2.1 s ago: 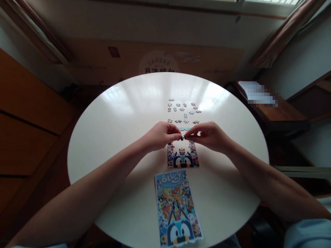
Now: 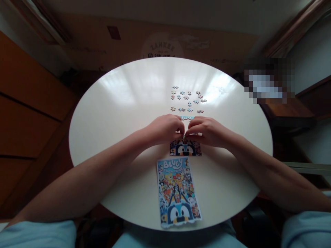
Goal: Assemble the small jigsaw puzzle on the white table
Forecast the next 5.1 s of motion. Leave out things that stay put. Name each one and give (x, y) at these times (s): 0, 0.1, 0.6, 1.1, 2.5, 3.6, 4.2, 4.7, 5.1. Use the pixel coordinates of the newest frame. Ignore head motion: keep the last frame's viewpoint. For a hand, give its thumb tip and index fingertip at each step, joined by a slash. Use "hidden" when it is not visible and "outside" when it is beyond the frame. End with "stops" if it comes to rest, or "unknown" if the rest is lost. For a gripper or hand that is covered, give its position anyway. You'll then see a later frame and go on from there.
orange multicolored puzzle piece: (198, 92) (198, 92) (198, 92) (198, 92) (198, 94) (181, 123) (179, 125) (185, 116) (182, 116)
left hand: (179, 135)/(183, 138) (179, 135)/(183, 138) (177, 134)/(179, 138) (167, 103)/(164, 108) (156, 95)/(156, 111) (177, 119)/(180, 120) (170, 115)/(173, 117) (186, 122)/(185, 126) (184, 121)/(180, 126)
right hand: (187, 138)/(187, 140) (187, 138)/(186, 139) (184, 137)/(183, 138) (206, 107)/(203, 109) (199, 95)/(200, 93) (191, 121)/(188, 125) (182, 126)/(180, 127) (189, 122)/(186, 123) (194, 115)/(189, 112)

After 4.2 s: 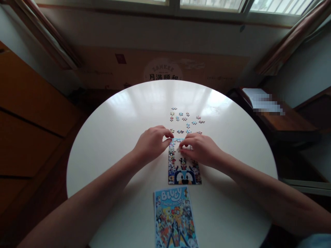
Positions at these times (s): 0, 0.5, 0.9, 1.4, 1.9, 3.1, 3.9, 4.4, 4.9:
orange multicolored puzzle piece: (179, 149) (184, 145) (181, 145) (180, 147) (182, 153) stops
left hand: (170, 140)/(173, 141) (186, 151)/(185, 154) (183, 149)/(180, 153) (183, 147)/(179, 151) (185, 151)/(181, 157) (179, 159)/(176, 158) (179, 159)/(176, 159) (180, 160)/(177, 160) (169, 138)/(166, 141)
right hand: (182, 150)/(181, 150) (188, 150)/(186, 152) (193, 143)/(187, 142) (185, 153)/(183, 154) (186, 155)/(184, 155) (187, 159)/(183, 161) (190, 152)/(185, 154) (191, 157)/(185, 160) (191, 153)/(186, 155)

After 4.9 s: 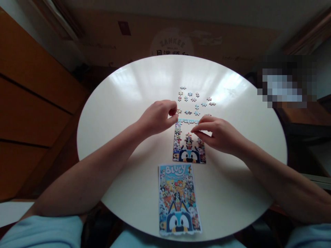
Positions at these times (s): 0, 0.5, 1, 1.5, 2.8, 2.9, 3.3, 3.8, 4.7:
blue puzzle piece: (190, 94) (190, 94) (190, 94) (190, 94) (190, 94) (190, 94) (188, 92) (190, 92) (195, 114)
left hand: (175, 116)/(172, 118) (162, 91)/(159, 111) (155, 90)/(155, 107) (153, 88)/(157, 95) (152, 90)/(151, 85) (153, 90)/(151, 86) (154, 92)/(155, 87) (154, 93)/(156, 88) (176, 108)/(176, 112)
right hand: (197, 133)/(191, 134) (249, 86)/(244, 83) (228, 87)/(224, 84) (207, 98)/(206, 96) (193, 92)/(189, 92) (191, 92)/(186, 91) (192, 95)/(187, 94) (193, 94)/(191, 92) (197, 118)/(195, 120)

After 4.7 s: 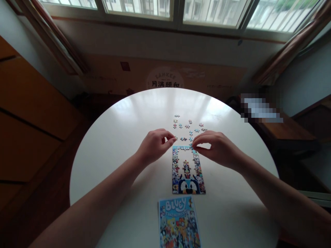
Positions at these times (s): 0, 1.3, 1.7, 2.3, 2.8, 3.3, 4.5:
blue puzzle piece: (192, 146) (180, 125) (182, 124) stops
light blue patterned puzzle piece: (180, 126) (180, 126) (179, 128) (180, 140) (184, 146) (184, 153) (179, 157)
left hand: (174, 139)/(175, 142) (164, 133)/(165, 136) (167, 133)/(169, 135) (178, 142)/(179, 146) (185, 147)/(184, 151) (173, 150)/(175, 150) (173, 154)/(176, 154)
right hand: (194, 148)/(192, 150) (181, 128)/(179, 126) (179, 129)/(175, 128) (188, 135)/(184, 133) (189, 151)/(187, 151) (188, 156)/(186, 157) (185, 158)/(183, 161)

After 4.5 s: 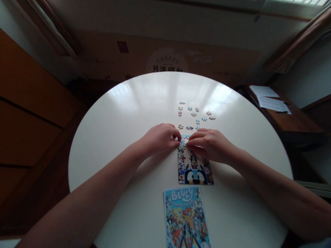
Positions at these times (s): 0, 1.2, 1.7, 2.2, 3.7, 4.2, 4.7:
left hand: (178, 142)/(181, 142) (178, 142)/(181, 142) (178, 142)/(181, 142) (180, 142)/(180, 142) (183, 136)/(173, 139) stops
right hand: (191, 146)/(188, 149) (191, 145)/(188, 147) (191, 145)/(188, 147) (190, 145)/(188, 148) (194, 106)/(190, 105) (194, 108)/(189, 108) (196, 106)/(193, 106)

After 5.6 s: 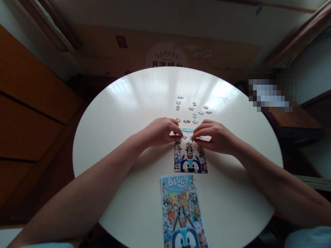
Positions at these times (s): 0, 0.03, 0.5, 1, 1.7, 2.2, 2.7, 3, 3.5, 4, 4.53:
blue multicolored puzzle piece: (180, 97) (180, 97) (180, 97) (180, 97) (180, 97) (180, 97) (180, 97) (180, 97) (180, 98) (182, 91) (197, 122)
left hand: (180, 138)/(182, 140) (180, 138)/(182, 140) (179, 138)/(184, 140) (179, 138)/(184, 140) (181, 137)/(184, 140) (173, 115)/(171, 120) (157, 104)/(156, 114) (159, 105)/(159, 112) (160, 103)/(159, 112) (162, 102)/(161, 112) (192, 125)/(191, 129)
right hand: (195, 141)/(192, 143) (195, 141)/(192, 144) (190, 139)/(188, 141) (191, 141)/(187, 143) (203, 125)/(197, 127) (208, 118)/(202, 118) (217, 107)/(212, 107) (198, 101)/(193, 102) (182, 100)/(178, 100) (184, 95)/(178, 89) (198, 129)/(199, 122)

